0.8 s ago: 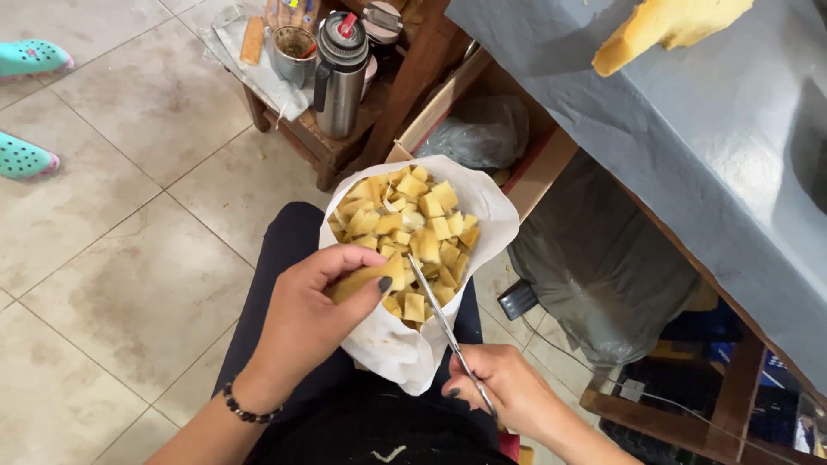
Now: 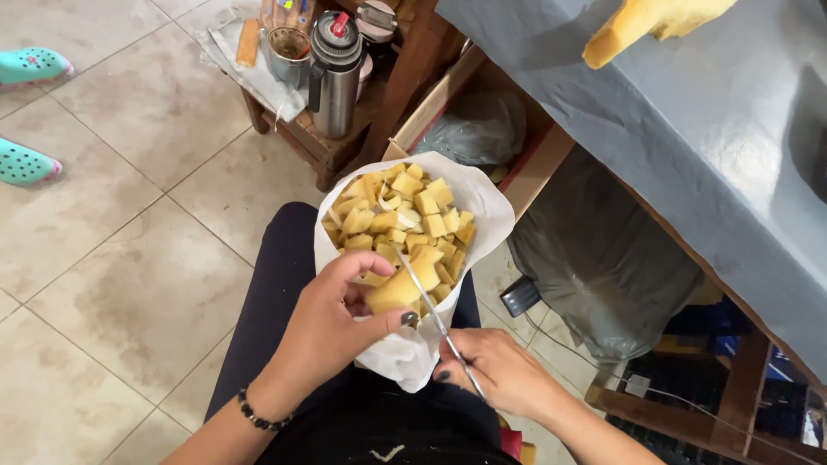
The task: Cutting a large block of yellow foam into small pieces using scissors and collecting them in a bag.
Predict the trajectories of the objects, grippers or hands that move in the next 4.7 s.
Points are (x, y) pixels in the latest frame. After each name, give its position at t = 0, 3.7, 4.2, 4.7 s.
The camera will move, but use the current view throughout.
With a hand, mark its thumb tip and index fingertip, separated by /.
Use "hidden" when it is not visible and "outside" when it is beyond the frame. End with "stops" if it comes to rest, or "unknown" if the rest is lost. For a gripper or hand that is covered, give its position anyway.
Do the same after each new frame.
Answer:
metal scissors: (443, 329) (540, 337) (526, 327) (564, 343)
large yellow foam wedge: (659, 18) (659, 18) outside (697, 89)
left hand: (404, 318)/(392, 282) outside (648, 36)/outside (655, 153)/(642, 115)
right hand: (443, 370)/(449, 368) (521, 356)/(516, 377) (510, 347)/(499, 357) (542, 361)/(530, 380)

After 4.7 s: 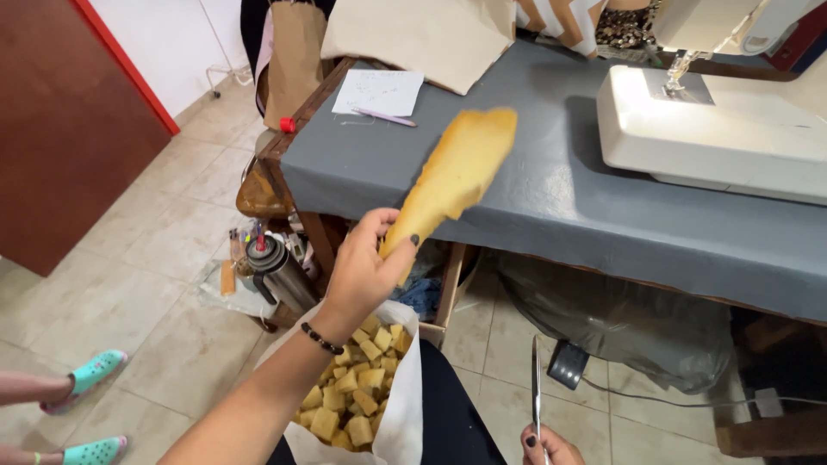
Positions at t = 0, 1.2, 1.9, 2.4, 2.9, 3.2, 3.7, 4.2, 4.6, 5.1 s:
metal scissors: (536, 400) (466, 433) hidden hidden (460, 464) outside outside outside outside outside
large yellow foam wedge: (452, 174) (331, 342) (293, 394) (337, 359) (204, 381) (170, 396) (196, 376) (204, 373) (223, 374) (218, 366)
left hand: (408, 241)/(402, 218) (358, 406)/(358, 355) (334, 460)/(319, 378) (353, 418)/(355, 371) (305, 445)/(260, 386) (295, 446)/(246, 387) (307, 441)/(267, 393) (313, 442)/(275, 400) (324, 443)/(284, 383) (319, 437)/(281, 389)
right hand: (523, 430)/(527, 457) outside/(462, 458) unknown

